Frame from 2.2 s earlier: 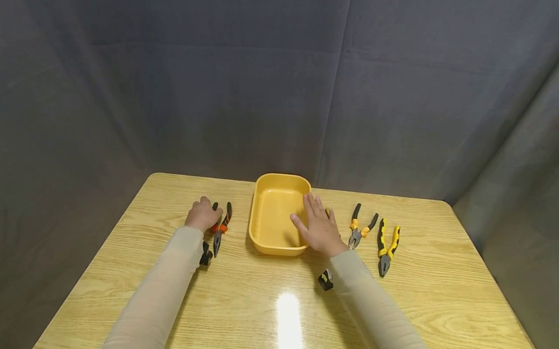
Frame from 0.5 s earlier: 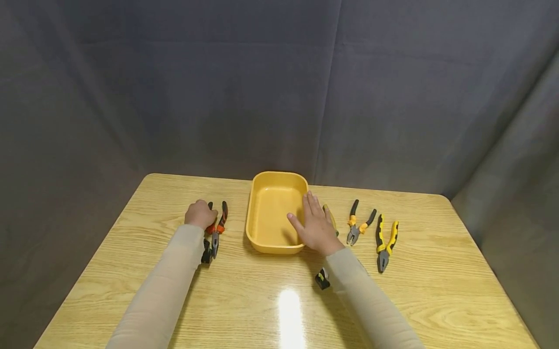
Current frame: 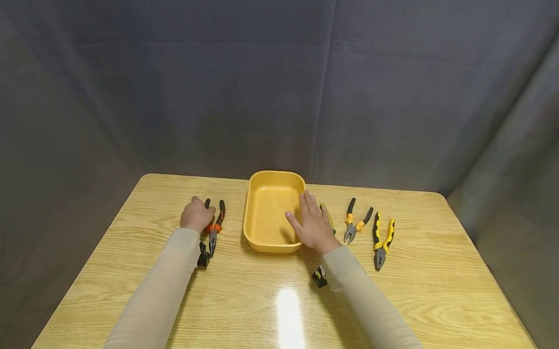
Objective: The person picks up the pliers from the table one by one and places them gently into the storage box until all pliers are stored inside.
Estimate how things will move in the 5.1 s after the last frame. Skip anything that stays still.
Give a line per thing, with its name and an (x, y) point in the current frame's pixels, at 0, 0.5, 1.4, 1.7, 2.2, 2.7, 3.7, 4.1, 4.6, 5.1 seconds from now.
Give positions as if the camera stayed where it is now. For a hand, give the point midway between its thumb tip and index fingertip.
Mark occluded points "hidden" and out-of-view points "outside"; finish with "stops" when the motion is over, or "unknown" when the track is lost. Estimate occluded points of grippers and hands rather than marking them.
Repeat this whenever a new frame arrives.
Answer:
orange and black needle-nose pliers: (215, 227) (214, 226) (215, 226) (216, 226) (218, 226) (220, 226) (227, 222) (225, 220) (223, 215) (226, 212)
left hand: (212, 203) (219, 207) (220, 199) (220, 199) (221, 198) (222, 197) (226, 195) (224, 191) (221, 187) (223, 183)

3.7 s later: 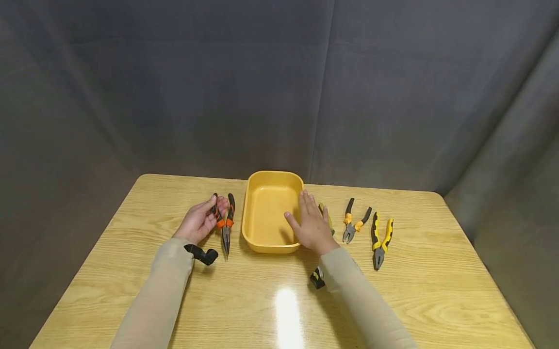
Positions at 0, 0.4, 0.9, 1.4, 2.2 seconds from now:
orange and black needle-nose pliers: (225, 223) (223, 220) (221, 216) (224, 212) (236, 209)
left hand: (224, 195) (223, 192) (219, 187) (221, 183) (233, 181)

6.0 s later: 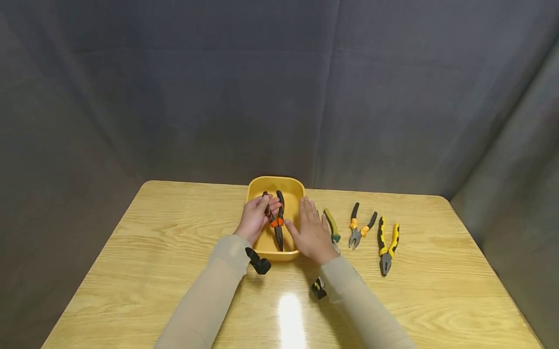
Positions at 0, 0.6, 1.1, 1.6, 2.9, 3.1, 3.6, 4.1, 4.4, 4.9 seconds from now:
left hand: (274, 194) (273, 197) (273, 197) (273, 199) (273, 206) (271, 205) stops

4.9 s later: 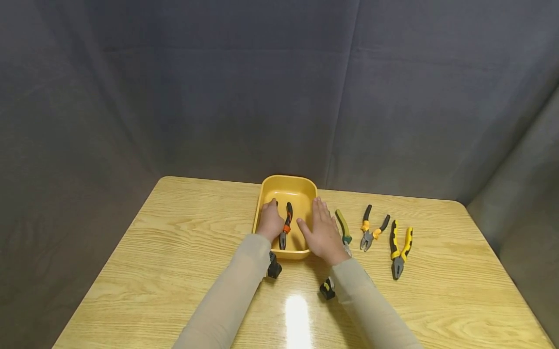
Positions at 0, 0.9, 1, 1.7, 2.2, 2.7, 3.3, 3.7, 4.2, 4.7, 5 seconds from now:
left hand: (278, 206) (281, 205) (282, 205) (283, 197) (288, 194) (288, 194) (277, 200) (276, 203) stops

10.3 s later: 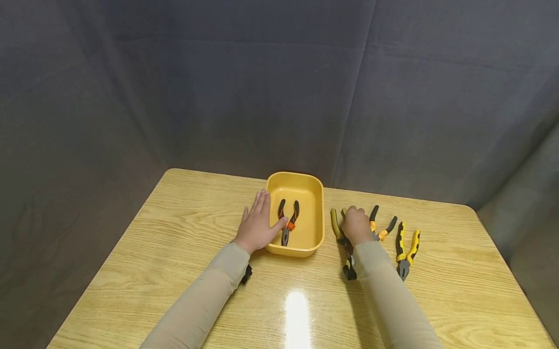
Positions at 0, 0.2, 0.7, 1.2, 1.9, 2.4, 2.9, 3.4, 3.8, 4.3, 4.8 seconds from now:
right hand: (346, 217) (345, 218) (345, 220) (342, 216) (335, 220) (334, 213) (337, 211) (339, 212) (339, 211) (339, 210) (343, 206)

